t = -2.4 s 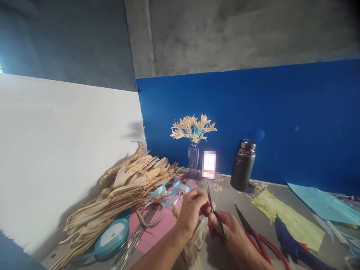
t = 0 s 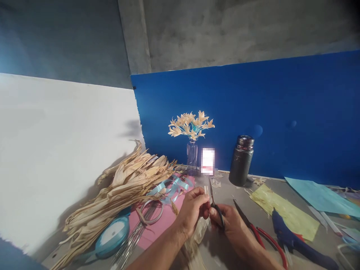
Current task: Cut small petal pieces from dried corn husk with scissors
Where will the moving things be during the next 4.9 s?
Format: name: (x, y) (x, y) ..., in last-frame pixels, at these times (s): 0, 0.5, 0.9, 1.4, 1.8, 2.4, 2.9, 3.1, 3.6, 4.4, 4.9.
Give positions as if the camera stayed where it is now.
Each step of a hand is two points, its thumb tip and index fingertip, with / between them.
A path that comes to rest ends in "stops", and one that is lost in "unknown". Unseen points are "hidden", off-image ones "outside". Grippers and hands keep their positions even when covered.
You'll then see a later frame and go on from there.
black-handled scissors: (214, 205) (230, 195) (230, 194) (213, 207) (211, 211) (211, 211) (211, 213) (211, 213) (228, 197) (219, 203) (216, 211)
small corn husk petal piece: (206, 191) (215, 201) (215, 201) (200, 185) (201, 186) (201, 186) (199, 186) (198, 185) (211, 201) (212, 200) (204, 193)
left hand: (210, 197)/(206, 203) (214, 212)/(215, 215) (213, 198)/(212, 205) (201, 188)/(199, 192) (201, 189)/(200, 193) (200, 190)/(201, 194) (201, 189)/(200, 192) (201, 188)/(199, 192) (209, 194)/(209, 201) (213, 196)/(209, 201) (207, 198)/(207, 201)
right hand: (207, 208)/(212, 223) (220, 205)/(221, 203) (218, 201)/(220, 202) (213, 211)/(214, 232) (210, 218)/(214, 237) (208, 219)/(215, 238) (208, 221)/(218, 239) (207, 224)/(220, 241) (215, 205)/(215, 201) (217, 209)/(219, 225) (213, 218)/(221, 233)

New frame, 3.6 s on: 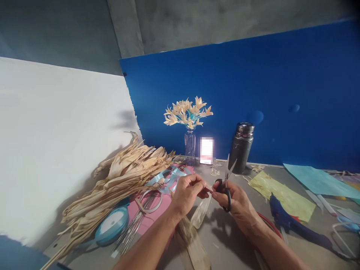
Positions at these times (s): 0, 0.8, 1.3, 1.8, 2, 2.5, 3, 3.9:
black-handled scissors: (226, 184) (217, 190) (213, 198) (214, 199) (222, 185) (227, 184) (220, 187) (234, 175)
small corn husk petal piece: (209, 188) (209, 187) (202, 181) (202, 181) (209, 188) (215, 189) (214, 191) hidden
left hand: (207, 182)/(207, 189) (210, 183)/(206, 188) (205, 186)/(204, 189) (205, 185)/(204, 189) (208, 183)/(207, 188) (215, 192)/(216, 191) (208, 194)/(215, 197) (204, 187)/(205, 196)
right hand: (212, 192)/(213, 188) (214, 196)/(217, 211) (210, 204)/(219, 218) (208, 207)/(218, 219) (213, 191)/(214, 194) (216, 191)/(218, 189) (220, 195)/(221, 195) (227, 185)/(228, 184)

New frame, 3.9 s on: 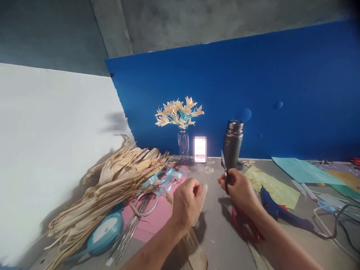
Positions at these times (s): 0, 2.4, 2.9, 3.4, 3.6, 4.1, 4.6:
black-handled scissors: (226, 173) (207, 180) (212, 173) (222, 173) (226, 175) (222, 179) (219, 179)
right hand: (220, 182)/(221, 181) (216, 196)/(207, 187) (219, 182)/(216, 178) (222, 179)/(226, 181) (223, 179)/(227, 183) (221, 184)/(225, 189) (214, 185)/(218, 187)

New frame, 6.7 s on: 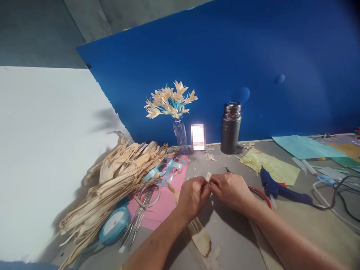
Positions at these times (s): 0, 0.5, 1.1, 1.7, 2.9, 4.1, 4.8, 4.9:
narrow corn husk strip: (209, 182) (208, 181) (206, 183) (207, 185) (204, 180) (206, 183) (195, 168) (193, 168)
left hand: (207, 185)/(206, 194) (204, 185)/(207, 190) (203, 187)/(205, 196) (203, 185)/(204, 184) (192, 179)/(194, 179) (197, 184)/(199, 187) (201, 174)/(202, 180) (198, 173)/(198, 179)
right hand: (212, 183)/(214, 189) (212, 182)/(213, 186) (211, 186)/(212, 192) (213, 185)/(215, 192) (214, 181)/(216, 189) (212, 185)/(214, 193) (222, 182)/(217, 180) (229, 188)/(228, 186)

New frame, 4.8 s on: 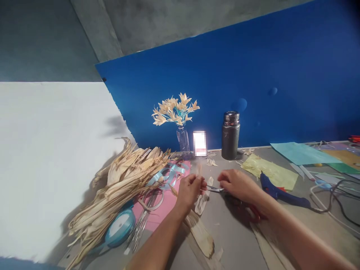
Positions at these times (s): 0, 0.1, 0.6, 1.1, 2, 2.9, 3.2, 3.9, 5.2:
black-handled scissors: (220, 191) (225, 192) (224, 173) (213, 185) (217, 193) (218, 176) (215, 178) (213, 182) (214, 179)
narrow corn husk strip: (199, 171) (197, 171) (193, 169) (198, 170) (197, 190) (209, 188) (209, 188) (207, 189) (210, 194)
left hand: (205, 176)/(205, 182) (202, 175)/(202, 181) (196, 172)/(198, 176) (198, 175)/(201, 182) (201, 179)/(201, 184) (205, 191)/(204, 195) (207, 185)/(207, 190) (212, 184)/(206, 190) (209, 188)/(209, 195)
right hand: (224, 185)/(219, 184) (231, 191)/(230, 189) (228, 184)/(228, 184) (212, 194)/(221, 193) (219, 201)/(228, 201) (216, 179)/(216, 178) (214, 185)/(213, 183) (211, 188)/(210, 186) (213, 185)/(213, 183)

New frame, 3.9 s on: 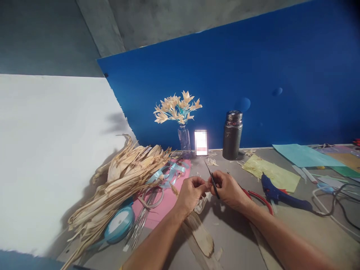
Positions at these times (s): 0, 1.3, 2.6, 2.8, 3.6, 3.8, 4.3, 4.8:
black-handled scissors: (213, 181) (215, 178) (213, 178) (211, 180) (224, 167) (217, 172) (218, 170) (210, 176)
narrow corn husk strip: (208, 188) (211, 193) (209, 189) (209, 189) (208, 181) (204, 181) (207, 176) (197, 168)
left hand: (213, 184)/(206, 189) (210, 188)/(209, 195) (208, 188)/(206, 194) (206, 188)/(206, 195) (205, 177)/(205, 184) (205, 176)/(204, 182) (206, 172)/(204, 176) (199, 170)/(200, 177)
right hand: (212, 188)/(211, 185) (213, 185)/(214, 183) (213, 186)/(214, 184) (214, 186)/(214, 184) (214, 175)/(216, 173) (209, 178)/(210, 175) (211, 171)/(210, 181) (206, 178)/(207, 193)

